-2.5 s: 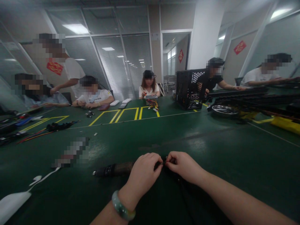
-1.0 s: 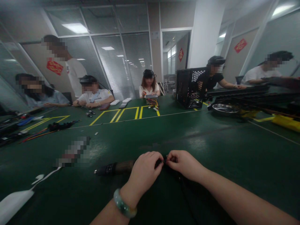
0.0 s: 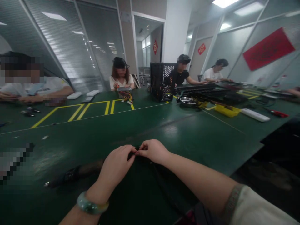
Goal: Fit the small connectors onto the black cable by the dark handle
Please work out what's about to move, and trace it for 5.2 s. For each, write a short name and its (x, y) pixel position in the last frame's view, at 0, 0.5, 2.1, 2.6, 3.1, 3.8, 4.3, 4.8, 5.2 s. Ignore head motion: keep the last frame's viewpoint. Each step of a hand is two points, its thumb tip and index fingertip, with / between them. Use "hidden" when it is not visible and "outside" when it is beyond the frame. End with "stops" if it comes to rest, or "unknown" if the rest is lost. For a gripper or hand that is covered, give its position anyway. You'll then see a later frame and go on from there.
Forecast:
dark electric screwdriver with black cable: (95, 167) (97, 167) (254, 131) (210, 142) (126, 164) (105, 154) (105, 162) (98, 161) (102, 161)
left hand: (132, 155)/(134, 153) (133, 157)/(133, 151) (142, 164)/(146, 153) (144, 166)/(148, 152) (154, 177)/(152, 154) (131, 157)/(128, 142) (132, 164)/(130, 149) (132, 158)/(132, 145) (134, 156)/(135, 148)
right hand: (136, 154)/(139, 153) (136, 155)/(138, 152) (271, 144)/(272, 144) unknown

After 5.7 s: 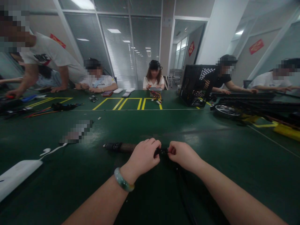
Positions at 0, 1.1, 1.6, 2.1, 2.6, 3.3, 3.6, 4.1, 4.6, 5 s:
right hand: (172, 155)/(171, 154) (168, 154)/(167, 154) (167, 152)/(165, 152) (165, 153)/(163, 153) (166, 152)/(166, 153) stops

